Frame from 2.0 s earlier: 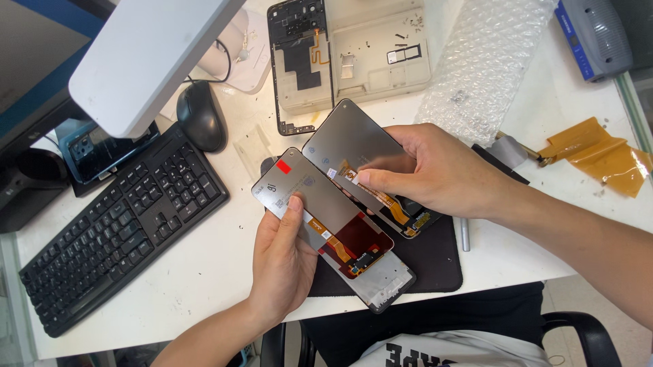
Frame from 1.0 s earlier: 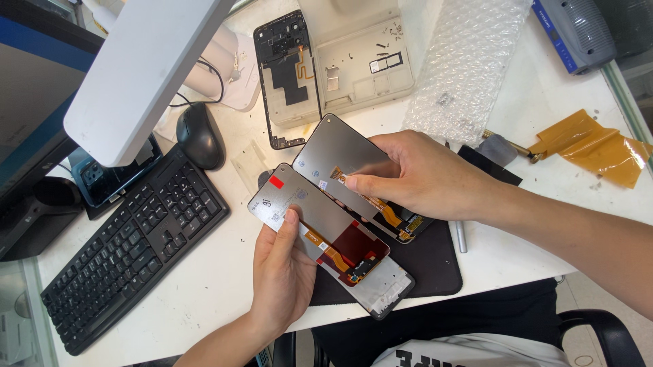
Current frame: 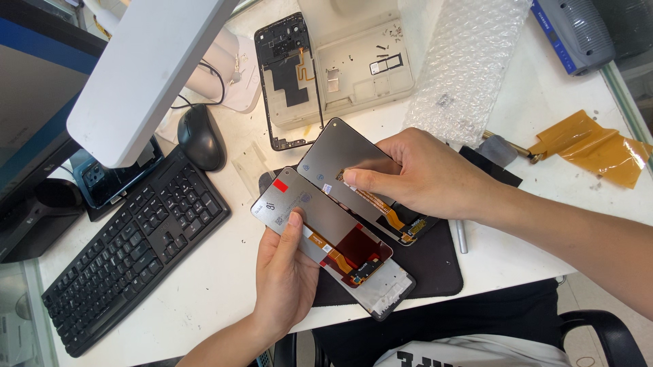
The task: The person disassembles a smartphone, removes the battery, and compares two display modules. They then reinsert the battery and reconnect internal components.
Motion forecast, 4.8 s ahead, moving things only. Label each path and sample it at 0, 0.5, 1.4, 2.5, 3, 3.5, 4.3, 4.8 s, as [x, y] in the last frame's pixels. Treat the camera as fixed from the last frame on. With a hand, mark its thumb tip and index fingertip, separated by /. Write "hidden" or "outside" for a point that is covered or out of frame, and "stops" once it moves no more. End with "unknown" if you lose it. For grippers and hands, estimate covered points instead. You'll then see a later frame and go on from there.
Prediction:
left hand: [288, 216]/[313, 198] [289, 216]/[312, 198] [290, 215]/[315, 200] [270, 220]/[304, 188] [304, 238]/[311, 202] [309, 237]/[314, 205] [291, 219]/[302, 190] [293, 215]/[305, 186]
right hand: [347, 182]/[360, 193] [348, 182]/[355, 188] [350, 180]/[358, 188] [346, 183]/[350, 186] [341, 182]/[359, 190] [344, 180]/[361, 190] [353, 175]/[347, 176] [353, 179]/[345, 176]

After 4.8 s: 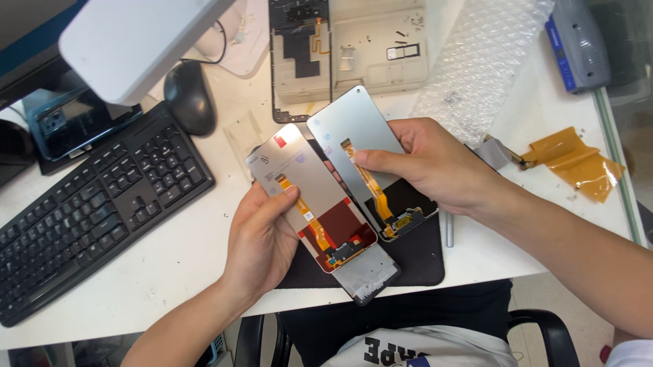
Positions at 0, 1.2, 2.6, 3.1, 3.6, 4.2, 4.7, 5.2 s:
display module with red tab and red film: [311, 198] [313, 198] [268, 206] [196, 303] [227, 348] [256, 342] [361, 313] [429, 263]
display module with black end and orange cable: [372, 163] [375, 165] [366, 160] [236, 182] [176, 159] [155, 203] [160, 193] [160, 193]
left hand: [289, 187]/[304, 159] [290, 188]/[305, 161] [249, 202]/[265, 161] [177, 308]/[184, 256] [206, 352]/[214, 297] [236, 346]/[244, 291] [338, 352]/[331, 282] [335, 314]/[318, 268]
right hand: [358, 158]/[346, 155] [364, 155]/[356, 158] [361, 151]/[348, 141] [229, 180]/[226, 137] [172, 162]/[164, 124] [188, 183]/[168, 144] [396, 330]/[373, 279] [450, 270]/[413, 242]

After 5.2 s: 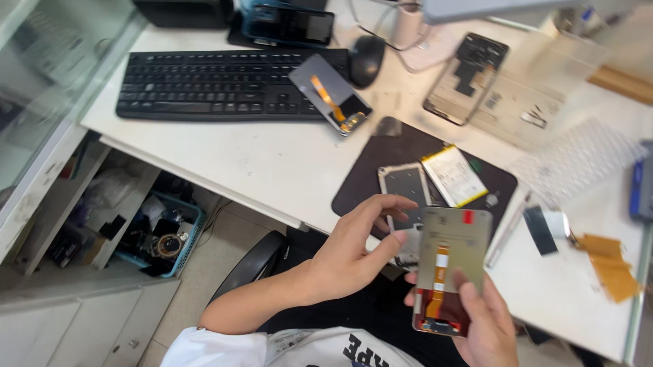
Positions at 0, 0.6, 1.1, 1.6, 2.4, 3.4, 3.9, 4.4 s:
display module with red tab and red film: [451, 271] [496, 244] [486, 245] [450, 240] [414, 233] [395, 217] hidden hidden
phone chassis with circuit board: [406, 209] [406, 209] [384, 208] [392, 216] [382, 214] [389, 221] [420, 206] [392, 234]
left hand: [402, 241]/[404, 206] [357, 215]/[419, 181] [361, 230]/[406, 158] [376, 237]/[393, 163] [392, 253]/[406, 173] [367, 182]/[405, 167] [367, 190]/[388, 168] [347, 192]/[425, 226]
right hand: [471, 279]/[443, 253] [533, 251]/[487, 231] [483, 279]/[494, 224] [443, 283]/[475, 224] [398, 281]/[425, 224] [423, 275]/[430, 244] [439, 265]/[456, 233] [457, 261]/[465, 250]

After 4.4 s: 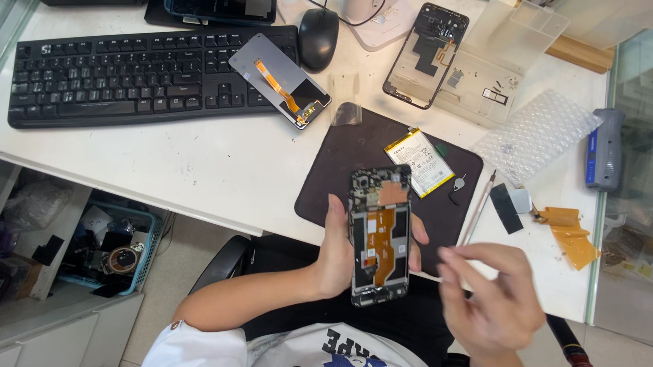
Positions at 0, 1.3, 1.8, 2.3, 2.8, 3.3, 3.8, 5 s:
phone chassis with circuit board: [380, 236] [385, 252] [383, 250] [390, 262] [390, 268] [388, 267] [392, 276] [396, 269]
left hand: [326, 193]/[409, 221] [352, 224]/[408, 218] [357, 240]/[406, 221] [360, 254]/[416, 230] [346, 240]/[416, 231] [354, 254]/[412, 236] [353, 264]/[418, 246] [382, 262]/[407, 254]
right hand: [445, 255]/[454, 244] [395, 246]/[391, 229] [390, 259]/[387, 237] [401, 265]/[398, 250] [407, 272]/[399, 256] [397, 271]/[393, 256] [403, 282]/[397, 264] [398, 264]/[411, 208]

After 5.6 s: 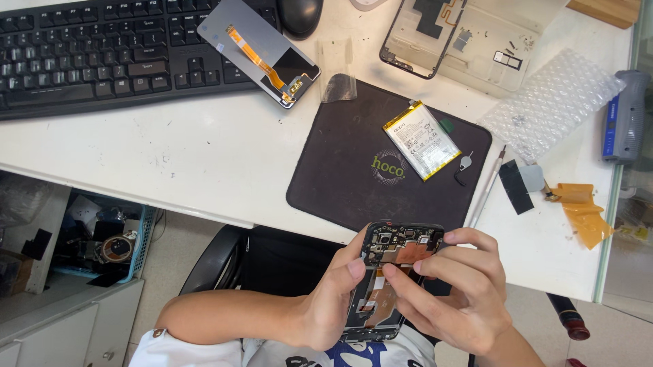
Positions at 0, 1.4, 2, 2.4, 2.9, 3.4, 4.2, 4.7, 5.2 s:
phone chassis with circuit board: [390, 280] [389, 284] [385, 272] [385, 275] [388, 281] [386, 285] [380, 251] [398, 244] [369, 208]
left hand: [358, 257]/[406, 244] [362, 259]/[413, 258] [372, 261]/[406, 230] [375, 254]/[403, 226] [372, 258]/[395, 238] [375, 249]/[412, 255] [362, 231]/[387, 218] [375, 222]/[381, 203] unknown
right hand: [393, 288]/[386, 278] [401, 284]/[392, 276] [414, 253]/[420, 239] [422, 258]/[442, 213] [411, 283]/[447, 226] [397, 303]/[448, 231] [404, 265]/[438, 208] [420, 256]/[443, 214] [422, 199]/[479, 165]

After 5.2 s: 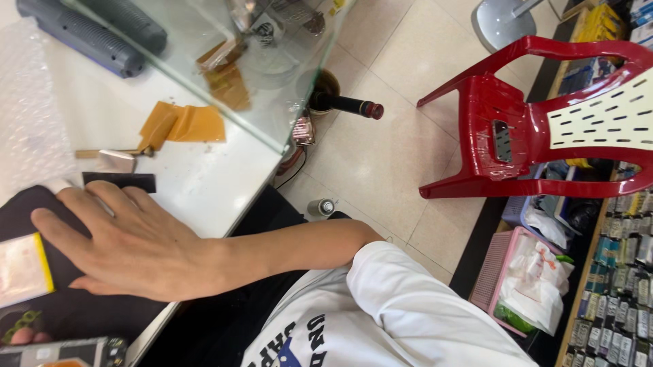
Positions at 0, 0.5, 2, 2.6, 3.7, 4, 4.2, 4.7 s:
white battery with yellow edges: [20, 270] [20, 270] outside outside [67, 355] outside [64, 366] [75, 352]
right hand: [82, 282]/[45, 208] [33, 322]/outside outside outside outside outside outside outside

